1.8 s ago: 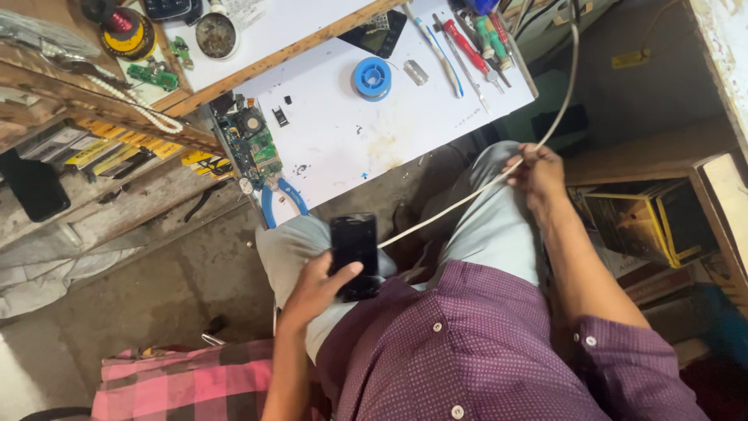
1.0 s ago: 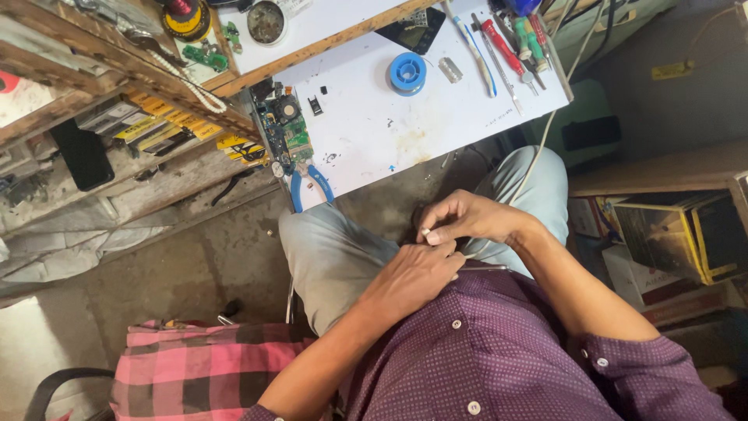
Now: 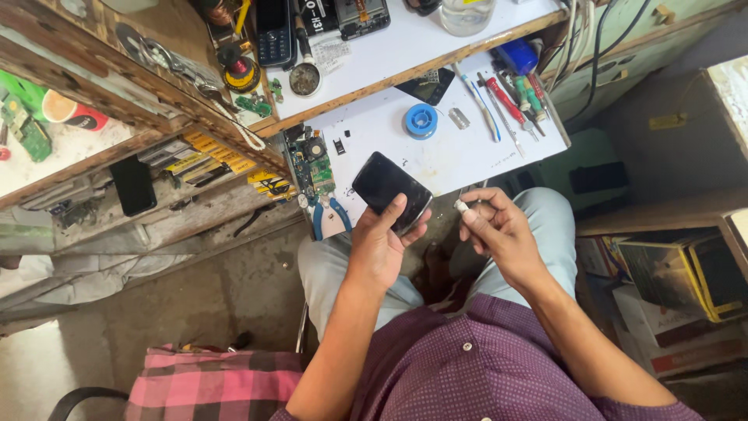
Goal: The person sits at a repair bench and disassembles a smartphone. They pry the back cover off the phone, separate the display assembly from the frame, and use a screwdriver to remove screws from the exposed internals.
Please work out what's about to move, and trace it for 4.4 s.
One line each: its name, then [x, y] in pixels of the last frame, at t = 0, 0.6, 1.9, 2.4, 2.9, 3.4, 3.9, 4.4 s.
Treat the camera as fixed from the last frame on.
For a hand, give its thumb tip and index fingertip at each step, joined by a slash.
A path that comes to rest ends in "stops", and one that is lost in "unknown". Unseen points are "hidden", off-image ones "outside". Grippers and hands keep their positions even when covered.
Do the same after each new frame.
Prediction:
black smartphone: [392, 192] [456, 237] [500, 226] [514, 252] [508, 274] [508, 269] [496, 256] [485, 259]
white charging cable: [463, 208] [516, 262] [558, 255] [571, 286] [568, 310] [557, 308] [533, 305] [515, 307]
left hand: [401, 201]/[402, 193] [459, 241]/[465, 240] [512, 227]/[513, 223] [528, 255]/[527, 253] [539, 288]/[519, 271] [537, 287]/[511, 263] [518, 283]/[497, 250] [505, 284]/[491, 255]
right hand: [467, 215]/[460, 204] [520, 274]/[512, 255] [564, 263]/[570, 249] [579, 293]/[579, 280] [573, 317]/[576, 307] [561, 315]/[564, 306] [536, 312]/[539, 299] [517, 314]/[520, 301]

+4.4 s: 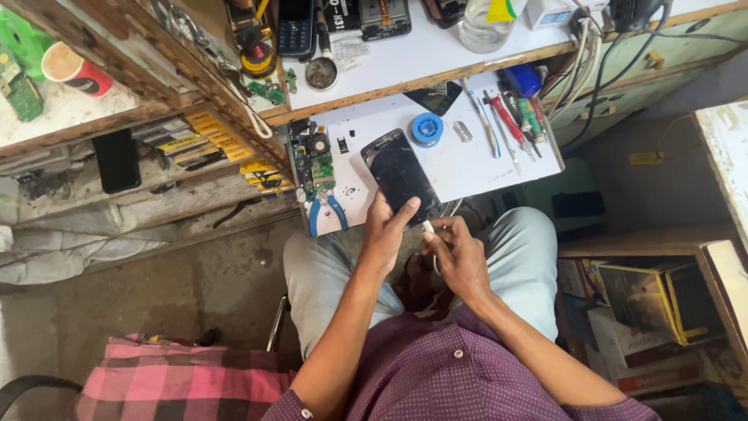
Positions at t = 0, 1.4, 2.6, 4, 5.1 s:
black smartphone: [401, 177] [398, 199] [400, 208] [402, 211] [407, 213]
white charging cable: [429, 228] [419, 269] [419, 277] [422, 285] [434, 288]
left hand: [417, 199]/[409, 176] [407, 220]/[404, 203] [409, 228]/[406, 209] [401, 222]/[399, 207] [406, 225]/[377, 187]
right hand: [429, 234]/[435, 224] [428, 213]/[424, 197] [416, 217]/[413, 205] [418, 212]/[415, 211] [425, 214]/[420, 211]

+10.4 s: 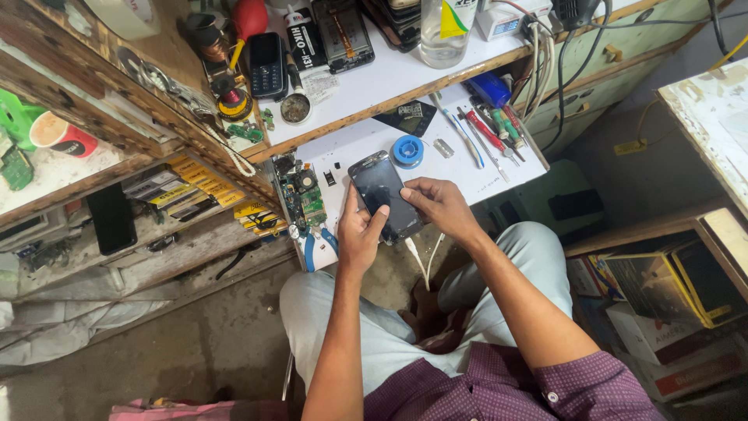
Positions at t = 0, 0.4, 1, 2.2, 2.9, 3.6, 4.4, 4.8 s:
right hand: [403, 192]/[398, 193] [408, 190]/[402, 194] [410, 193]/[405, 197] [416, 200]/[414, 191] [414, 202]/[412, 190] stops

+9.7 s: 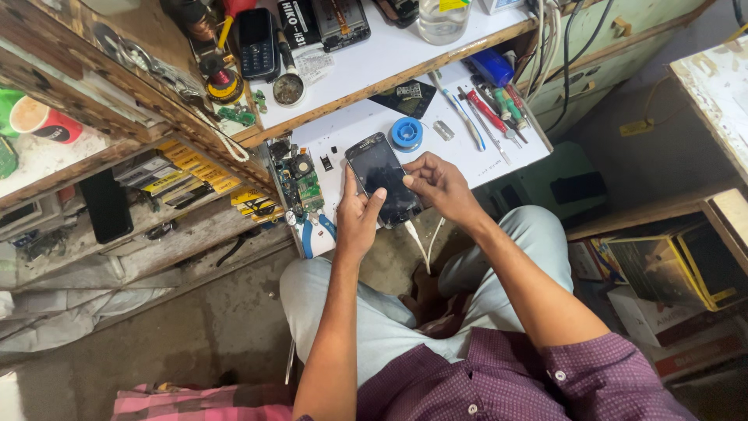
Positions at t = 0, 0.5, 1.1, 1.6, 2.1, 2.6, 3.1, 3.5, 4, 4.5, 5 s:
black smartphone: [385, 180] [382, 175] [377, 175] [381, 177] [382, 181] [383, 186] [387, 185] [394, 184] [391, 186] [397, 180] [398, 188]
white charging cable: [423, 251] [421, 246] [412, 225] [419, 221] [421, 224] [426, 228] [454, 219] [474, 203] hidden hidden hidden
left hand: [382, 191]/[349, 163] [383, 186]/[369, 159] [379, 184]/[372, 172] [385, 186]/[376, 174] [385, 188]/[378, 178] [386, 192]/[380, 187] [390, 191]/[384, 189] [396, 190]/[390, 187] [394, 196]/[389, 179] [383, 195]/[393, 171] [389, 200]/[389, 172]
right hand: [402, 177]/[400, 168] [402, 173]/[398, 161] [417, 234]/[420, 218] [412, 227]/[420, 212] [415, 225]/[421, 219] [417, 228]/[424, 222] [433, 241]/[438, 231] [446, 225]/[452, 217] [424, 228]/[427, 195] [406, 223]/[415, 177] [412, 229]/[414, 185]

